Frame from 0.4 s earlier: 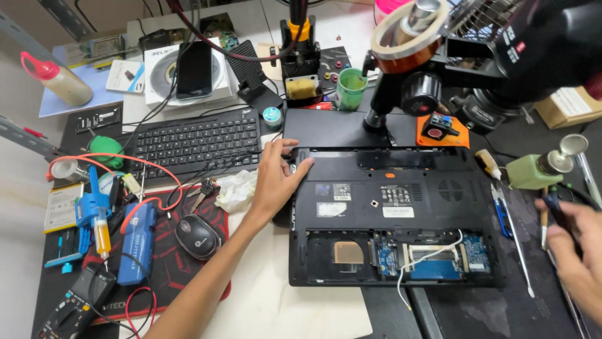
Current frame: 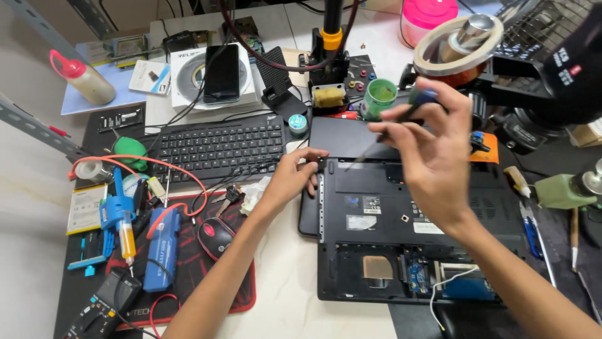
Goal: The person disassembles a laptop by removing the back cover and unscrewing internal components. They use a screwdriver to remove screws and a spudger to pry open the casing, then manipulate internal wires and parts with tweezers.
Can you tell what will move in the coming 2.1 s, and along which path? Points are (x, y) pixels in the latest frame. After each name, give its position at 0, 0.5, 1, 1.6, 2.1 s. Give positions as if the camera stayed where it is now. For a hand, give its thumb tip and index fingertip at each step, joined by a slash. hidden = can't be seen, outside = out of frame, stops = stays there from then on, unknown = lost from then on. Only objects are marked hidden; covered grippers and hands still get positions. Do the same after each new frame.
dark-handled screwdriver: (399, 120) (343, 110) stops
right hand: (395, 126)/(421, 84) (342, 114)/(360, 78) (336, 114)/(347, 81) (325, 106)/(345, 78) (329, 100)/(348, 82)

